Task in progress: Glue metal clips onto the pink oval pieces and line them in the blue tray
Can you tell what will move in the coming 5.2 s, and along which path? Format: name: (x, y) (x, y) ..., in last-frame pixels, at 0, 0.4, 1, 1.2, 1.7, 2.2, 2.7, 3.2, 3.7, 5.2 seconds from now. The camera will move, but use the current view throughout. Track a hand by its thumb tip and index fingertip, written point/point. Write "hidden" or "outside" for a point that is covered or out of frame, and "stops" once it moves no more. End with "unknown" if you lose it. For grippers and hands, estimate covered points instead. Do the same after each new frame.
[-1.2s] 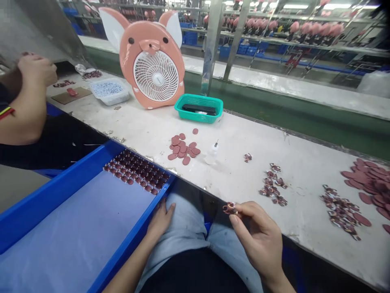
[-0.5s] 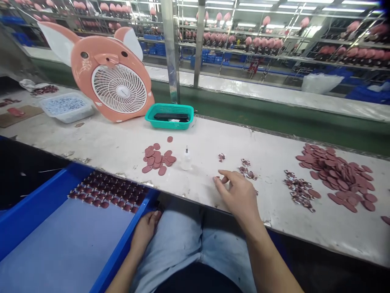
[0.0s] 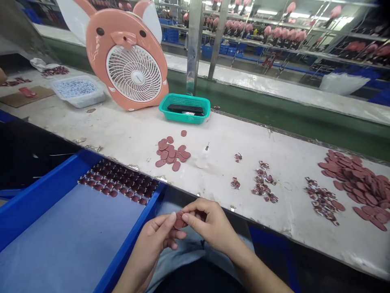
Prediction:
small stack of pink oval pieces: (179, 221) (172, 210) (167, 198) (166, 203) (181, 210) (182, 213) (182, 214) (181, 213) (181, 214) hidden
translucent glue bottle: (205, 159) (205, 159) (202, 158) (213, 175) (244, 228) (237, 228) (235, 229) (237, 230) (244, 230) (208, 169)
left hand: (177, 212)/(183, 219) (176, 215)/(172, 207) (162, 194)/(169, 189) (161, 198)/(170, 192) (175, 206)/(183, 199) (177, 211)/(185, 202) stops
right hand: (182, 216)/(180, 216) (175, 204)/(181, 213) (199, 163)/(204, 155) (207, 182)/(215, 166) (249, 235)/(236, 211) (237, 236)/(230, 211) (232, 234)/(226, 211) (237, 238)/(231, 212) (241, 235)/(236, 211) (238, 176)/(235, 173)

